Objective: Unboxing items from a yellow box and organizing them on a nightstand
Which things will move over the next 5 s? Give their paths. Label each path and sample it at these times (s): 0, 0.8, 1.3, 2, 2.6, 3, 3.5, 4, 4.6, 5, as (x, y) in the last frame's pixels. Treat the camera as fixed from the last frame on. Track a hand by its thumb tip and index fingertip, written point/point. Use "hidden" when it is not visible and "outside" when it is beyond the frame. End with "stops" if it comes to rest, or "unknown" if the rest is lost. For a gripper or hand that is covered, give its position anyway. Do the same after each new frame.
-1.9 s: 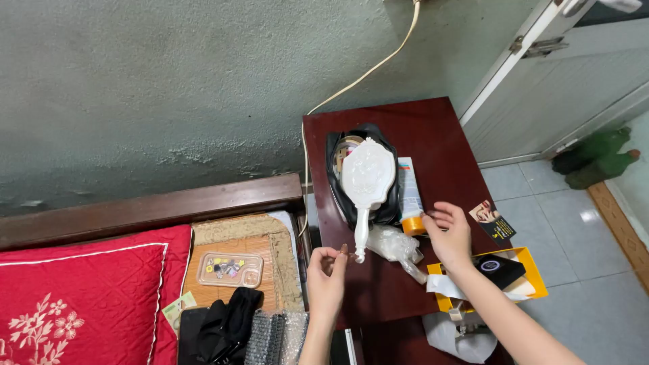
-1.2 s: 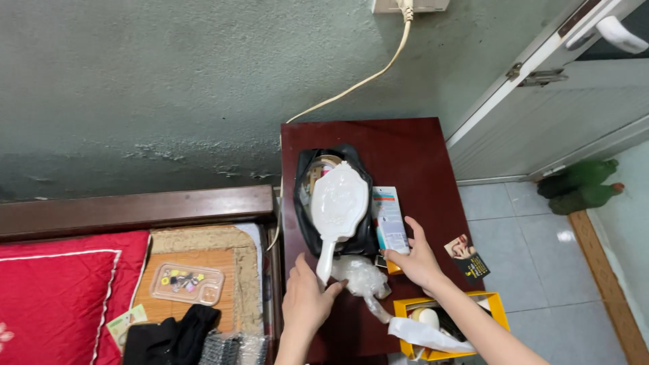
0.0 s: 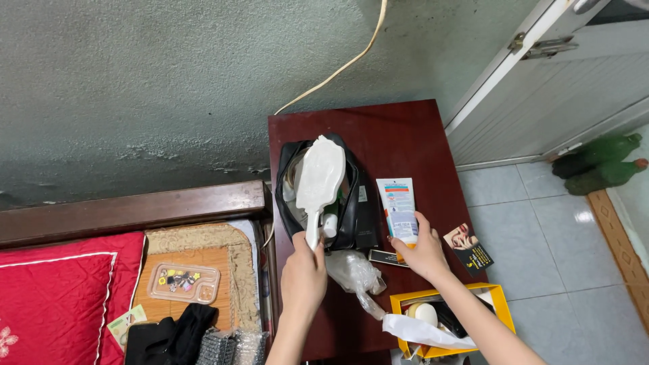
white hand mirror: (319, 185) (324, 182) (323, 176) (325, 187) (324, 184) (322, 186) (324, 192) (326, 262) outside outside
black makeup pouch: (318, 198) (318, 198) (319, 191) (324, 193) (322, 192) (319, 194) (316, 198) (313, 277) outside outside
left hand: (319, 244)/(313, 245) (300, 220)/(274, 196) (329, 246)/(321, 196) (319, 263)/(321, 217) (332, 234)/(326, 212) (290, 196)/(273, 190) (278, 215)/(267, 191) (266, 296)/(258, 255) outside outside
right hand: (394, 240)/(416, 213) (353, 178)/(356, 149) (357, 177)/(344, 151) (351, 153)/(352, 145) (352, 166)/(361, 146) (350, 168)/(353, 164) (358, 171)/(352, 165) (373, 247)/(356, 233) outside/(374, 350) outside

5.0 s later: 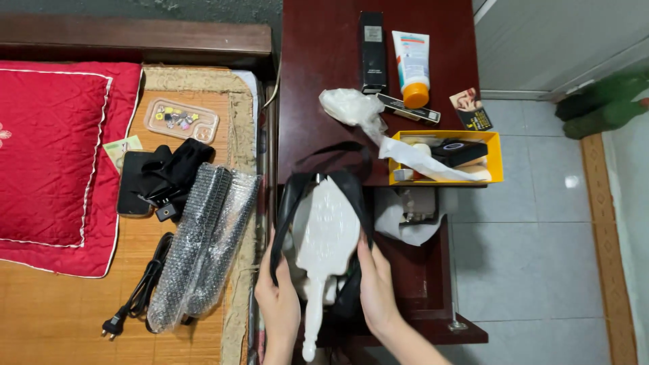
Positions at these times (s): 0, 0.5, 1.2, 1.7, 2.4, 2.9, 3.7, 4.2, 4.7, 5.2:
white hand mirror: (327, 243) (342, 264) (376, 244) (358, 230) (349, 222) (350, 223) (346, 227) (342, 224) (343, 223) (347, 216)
black makeup pouch: (322, 248) (339, 270) (373, 251) (355, 236) (346, 229) (346, 232) (343, 235) (340, 234) (341, 232) (346, 225)
left hand: (280, 256)/(274, 231) (303, 272)/(298, 249) (339, 245)/(338, 227) (326, 237)/(322, 220) (319, 228)/(314, 212) (319, 228)/(316, 210) (317, 243)/(312, 227) (315, 242)/(311, 224) (315, 239)/(306, 228) (307, 219)/(315, 207)
right hand: (362, 239)/(350, 221) (373, 265)/(363, 254) (405, 235)/(397, 228) (386, 217)/(373, 221) (375, 206)/(365, 205) (378, 213)/(369, 211) (355, 229)/(357, 223) (353, 226)/(354, 217) (362, 236)/(365, 230) (400, 245)/(395, 238)

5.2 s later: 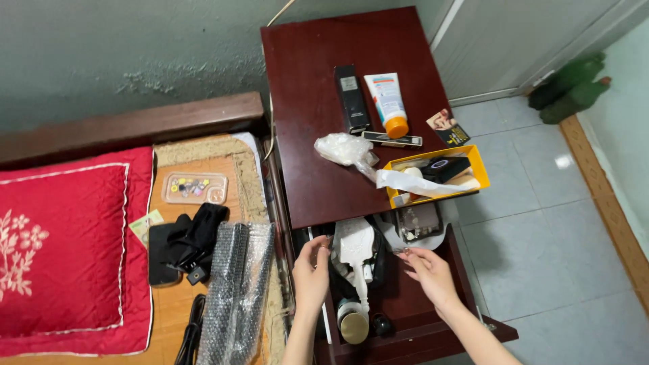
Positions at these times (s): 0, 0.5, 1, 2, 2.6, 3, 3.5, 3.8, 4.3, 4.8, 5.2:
tall black cosmetic box: (352, 99) (352, 99) (352, 99) (350, 91) (408, 123) (454, 245) (423, 276) (415, 292) (405, 288) (405, 261) (394, 239)
white wrapping sheet: (414, 237) (414, 237) (414, 237) (414, 237) (414, 237) (414, 237) (414, 237) (414, 230) (431, 234) (421, 238) (422, 236)
left hand: (323, 250)/(327, 238) (335, 227)/(337, 229) (334, 183)/(309, 171) (347, 184)/(310, 177) (344, 189)/(314, 174) (387, 231)/(386, 236) (432, 275)/(430, 272) (428, 285)/(403, 290) (413, 279)/(387, 285) (409, 259)/(388, 257) (396, 226)/(382, 233)
right hand: (410, 256)/(406, 251) (444, 217)/(445, 222) (442, 112)/(445, 114) (355, 112)/(346, 104) (440, 125)/(431, 107) (478, 263)/(477, 243) (441, 300)/(443, 272) (422, 247)/(419, 234) (383, 227)/(399, 231) (412, 227)/(413, 230) (423, 225)/(415, 224)

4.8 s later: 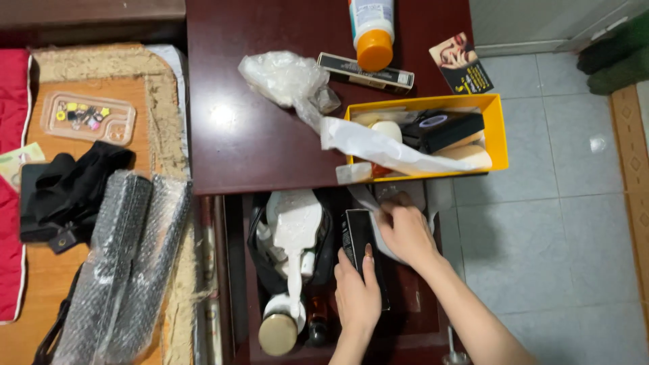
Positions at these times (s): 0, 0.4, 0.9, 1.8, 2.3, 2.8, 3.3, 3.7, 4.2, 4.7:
white tube with orange cap: (372, 20) (372, 20) (372, 20) (372, 20) (372, 20) (372, 20) (372, 20) (372, 20) (379, 21) (454, 44)
tall black cosmetic box: (363, 258) (359, 222) (352, 207) (351, 211) (354, 211) (345, 213) stops
white wrapping sheet: (387, 231) (391, 228) (390, 218) (388, 223) (390, 224) (385, 223) (396, 233) stops
left hand: (366, 257)/(342, 248) (360, 208)/(345, 213) (349, 191)/(340, 199) (362, 223)/(344, 202) (367, 223)/(353, 198) (359, 246)/(361, 206) (261, 161)/(251, 124) (287, 166)/(242, 116) (298, 170)/(239, 116) (293, 160)/(240, 112)
right hand: (380, 213)/(381, 218) (394, 213)/(386, 209) (397, 208)/(394, 215) (394, 202)/(394, 213) (392, 203)/(399, 216) (389, 214)/(385, 209) (430, 106)/(414, 122) (398, 35)/(423, 21) (369, 13)/(401, 21) (468, 59)/(456, 51)

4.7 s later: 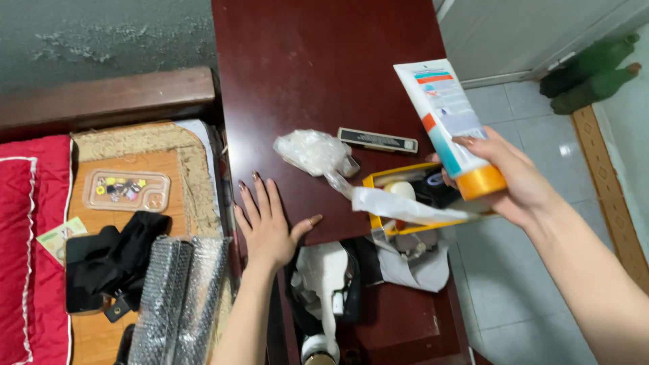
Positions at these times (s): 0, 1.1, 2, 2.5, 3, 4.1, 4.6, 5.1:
black makeup pouch: (323, 285) (317, 282) (314, 279) (314, 280) (312, 281) (315, 281) (317, 298) (317, 298)
white tube with orange cap: (449, 126) (393, 315) (359, 273) (360, 277) (352, 271) (354, 278) stops
left hand: (317, 218)/(267, 180) (361, 282)/(343, 284) (343, 289)/(329, 290) (341, 292)/(329, 292) (335, 296)/(327, 299) (345, 294)/(333, 293) (333, 291)/(329, 296) (314, 319)/(313, 321)
right hand: (466, 146)/(453, 133) (393, 349)/(404, 316) (359, 284)/(367, 263) (363, 290)/(368, 263) (355, 287)/(362, 262) (362, 286)/(366, 292) (380, 284)/(376, 286) (435, 299)/(426, 295)

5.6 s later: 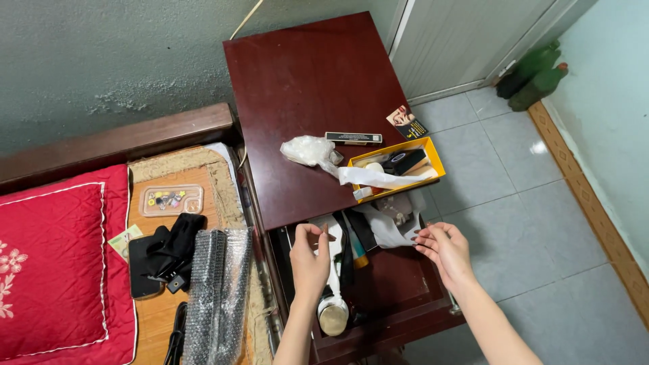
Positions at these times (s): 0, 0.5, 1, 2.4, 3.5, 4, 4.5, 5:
crumpled clear plastic bag: (310, 152) (310, 152) (310, 152) (364, 279) (362, 286) (365, 278) stops
left hand: (325, 234)/(321, 233) (349, 214)/(342, 208) (327, 168)/(325, 159) (351, 284)/(357, 295) (297, 285)/(302, 280) (298, 283)/(304, 277) (301, 267)/(308, 264) (291, 231)/(302, 226)
right hand: (430, 226)/(431, 226) (444, 197)/(445, 197) (440, 160)/(443, 159) (370, 293)/(372, 268) (362, 285)/(362, 278) (367, 280)/(369, 267) (378, 262)/(371, 251) (382, 173)/(381, 168)

